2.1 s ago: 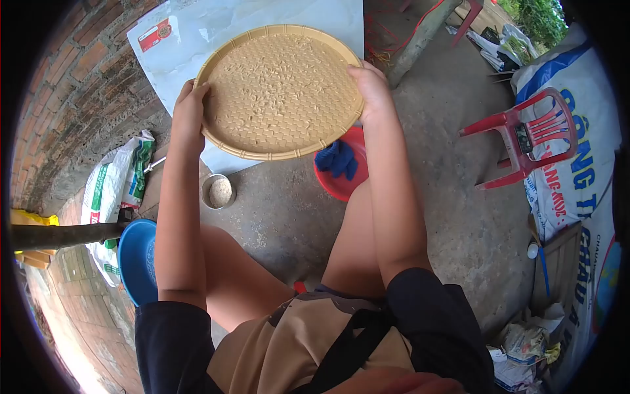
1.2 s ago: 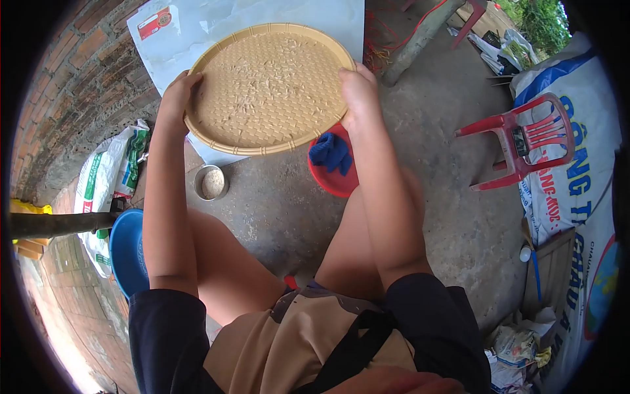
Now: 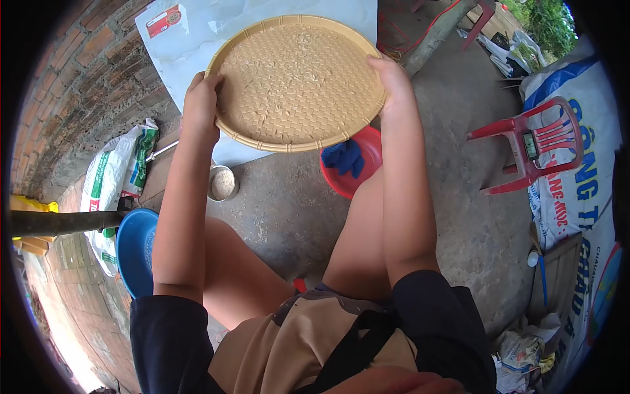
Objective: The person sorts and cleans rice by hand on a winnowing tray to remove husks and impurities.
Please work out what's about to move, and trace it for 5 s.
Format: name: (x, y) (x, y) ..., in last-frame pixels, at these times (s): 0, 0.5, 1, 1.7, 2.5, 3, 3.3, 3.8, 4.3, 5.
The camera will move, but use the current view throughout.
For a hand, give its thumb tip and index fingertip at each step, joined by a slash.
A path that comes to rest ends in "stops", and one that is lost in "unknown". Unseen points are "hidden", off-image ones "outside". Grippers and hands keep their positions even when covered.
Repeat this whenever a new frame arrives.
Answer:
round woven winnowing tray: (295, 84) (293, 81) (288, 84) (282, 88) (287, 84) (306, 81) (297, 80) (245, 84) (272, 86) (262, 157)
left hand: (218, 76)/(223, 75) (219, 69)/(226, 70) (212, 72)/(220, 74) (216, 74)/(223, 76) (215, 72)/(223, 73) (226, 72)/(231, 71) (223, 76)/(226, 74) (180, 83)/(187, 83) (206, 59)/(217, 52) (180, 129)/(183, 114)
right hand: (363, 56)/(352, 48) (366, 57)/(356, 49) (361, 60)/(355, 50) (352, 72)/(347, 58) (357, 63)/(352, 51) (377, 57)/(371, 49) (369, 60)/(355, 51) (321, 60)/(314, 45) (384, 84)/(378, 65) (355, 147)/(341, 128)

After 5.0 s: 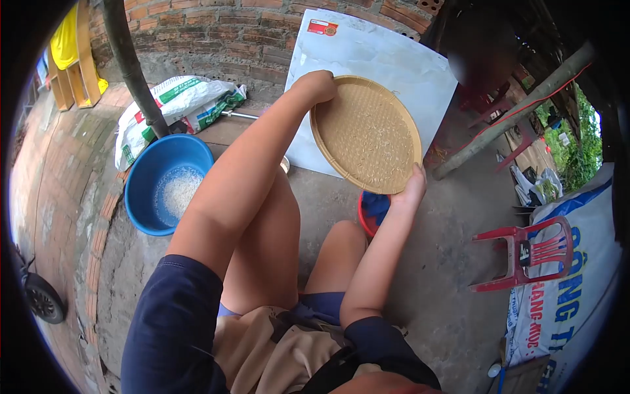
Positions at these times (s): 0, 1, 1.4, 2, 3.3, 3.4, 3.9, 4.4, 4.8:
round woven winnowing tray: (366, 135) (295, 225) stops
left hand: (328, 89)/(328, 85) (265, 222)/(264, 220) (303, 217)/(301, 200) (298, 195)/(300, 193) (285, 219)/(282, 209) (286, 219)/(284, 208) (294, 215)/(294, 213) (300, 205)/(310, 208) (286, 199)/(295, 199)
right hand: (417, 162)/(411, 150) (329, 219)/(330, 215) (326, 216)/(327, 215) (325, 207)/(318, 210) (299, 228)/(299, 211) (302, 233)/(304, 215) (303, 237)/(304, 233) (308, 212)/(308, 209) (309, 239)/(310, 233)

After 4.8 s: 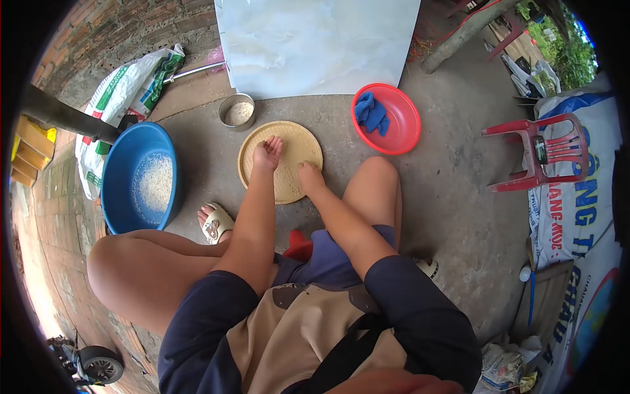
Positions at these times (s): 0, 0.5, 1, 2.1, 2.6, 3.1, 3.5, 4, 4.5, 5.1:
left hand: (262, 141)/(273, 136) (283, 145)/(293, 142) (263, 148)/(273, 143) (256, 158)/(268, 155) (263, 150)/(273, 149) (300, 132)/(299, 134) (286, 142)/(282, 134) (285, 146)/(284, 143) (296, 133)/(293, 131) (308, 139)/(306, 136)
right hand: (303, 175)/(301, 168) (287, 146)/(289, 138) (304, 171)/(301, 164) (285, 160)/(285, 159) (273, 148)/(276, 143) (309, 137)/(301, 137) (311, 142)/(302, 143) (310, 143)/(300, 145) (326, 134)/(316, 132) (328, 140)/(318, 139)

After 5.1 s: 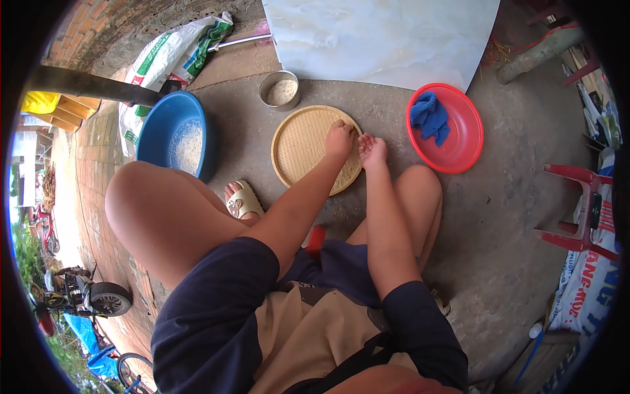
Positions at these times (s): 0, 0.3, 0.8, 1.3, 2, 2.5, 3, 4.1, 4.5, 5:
left hand: (353, 133)/(351, 129) (348, 129)/(346, 126) (341, 134)/(340, 131) (248, 118)/(253, 115) (305, 144)/(311, 147) (282, 132)/(292, 129) (297, 129)/(308, 127) (325, 167)/(326, 161) (338, 134)/(338, 128) (327, 171)/(322, 157)
right hand: (376, 138)/(365, 134) (372, 140)/(362, 137) (351, 131)/(343, 129) (279, 64)/(292, 47) (318, 157)/(319, 155) (318, 174)/(317, 167) (307, 150)/(301, 142) (344, 141)/(344, 139) (340, 129)/(328, 129) (353, 140)/(343, 140)

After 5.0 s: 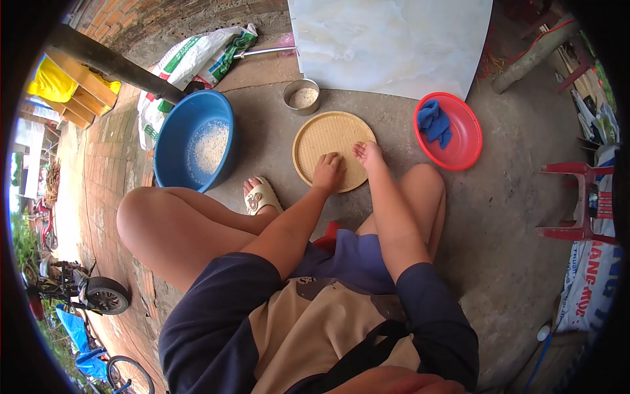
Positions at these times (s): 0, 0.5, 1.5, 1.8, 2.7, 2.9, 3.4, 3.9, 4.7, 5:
large blue plastic basin: (194, 141) (194, 141) (194, 141) (194, 141) (190, 117) (210, 65) (321, 10) (384, 30) (445, 62) (455, 85)
small red plastic basin: (448, 131) (448, 131) (448, 131) (448, 131) (448, 131) (448, 131) (424, 124) (412, 121) (409, 128) (406, 138)
blue cloth: (433, 122) (433, 122) (433, 122) (433, 122) (433, 122) (433, 117) (409, 119) (396, 127) (432, 134) (424, 143)
left hand: (344, 168)/(340, 155) (321, 125)/(320, 123) (259, 69)/(264, 63) (275, 112)/(271, 121) (234, 139)/(223, 147) (242, 117)/(235, 113) (311, 78)/(302, 70) (330, 77)/(325, 66) (368, 87)/(365, 56) (370, 91)/(382, 58)
right hand: (367, 142)/(357, 142) (362, 142)/(353, 142) (345, 148)/(347, 130) (343, 149)/(346, 131) (374, 112)/(377, 108) (425, 119)/(435, 116) (398, 130)/(404, 129) (395, 135)/(401, 126) (459, 122)/(458, 124) (461, 126)/(455, 119)

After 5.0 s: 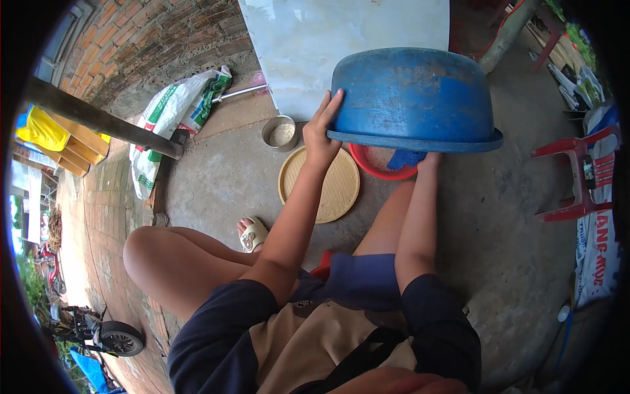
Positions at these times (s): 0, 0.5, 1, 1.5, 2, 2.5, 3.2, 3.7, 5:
large blue plastic basin: (413, 102) (248, 74) (194, 168) (182, 172) stops
small red plastic basin: (386, 158) (387, 140) stops
blue cloth: (406, 159) (395, 147) (344, 140) (312, 117) (343, 101) (367, 127) (352, 103) (442, 62) (440, 128)
left hand: (334, 124)/(338, 91) (234, 138)/(225, 131) (227, 177)/(235, 189) (304, 104)/(314, 103) (338, 88)/(350, 56) (365, 68)/(371, 50) (361, 97)/(361, 106) (344, 119)/(349, 97) (309, 151)/(304, 151)
right hand: (438, 135)/(431, 129) (409, 128)/(403, 127) (343, 130)/(345, 125) (334, 127)/(332, 115) (492, 140)/(439, 114) (366, 95)/(369, 86) (332, 66)/(330, 70) (440, 86)/(428, 71) (345, 144)/(352, 144)

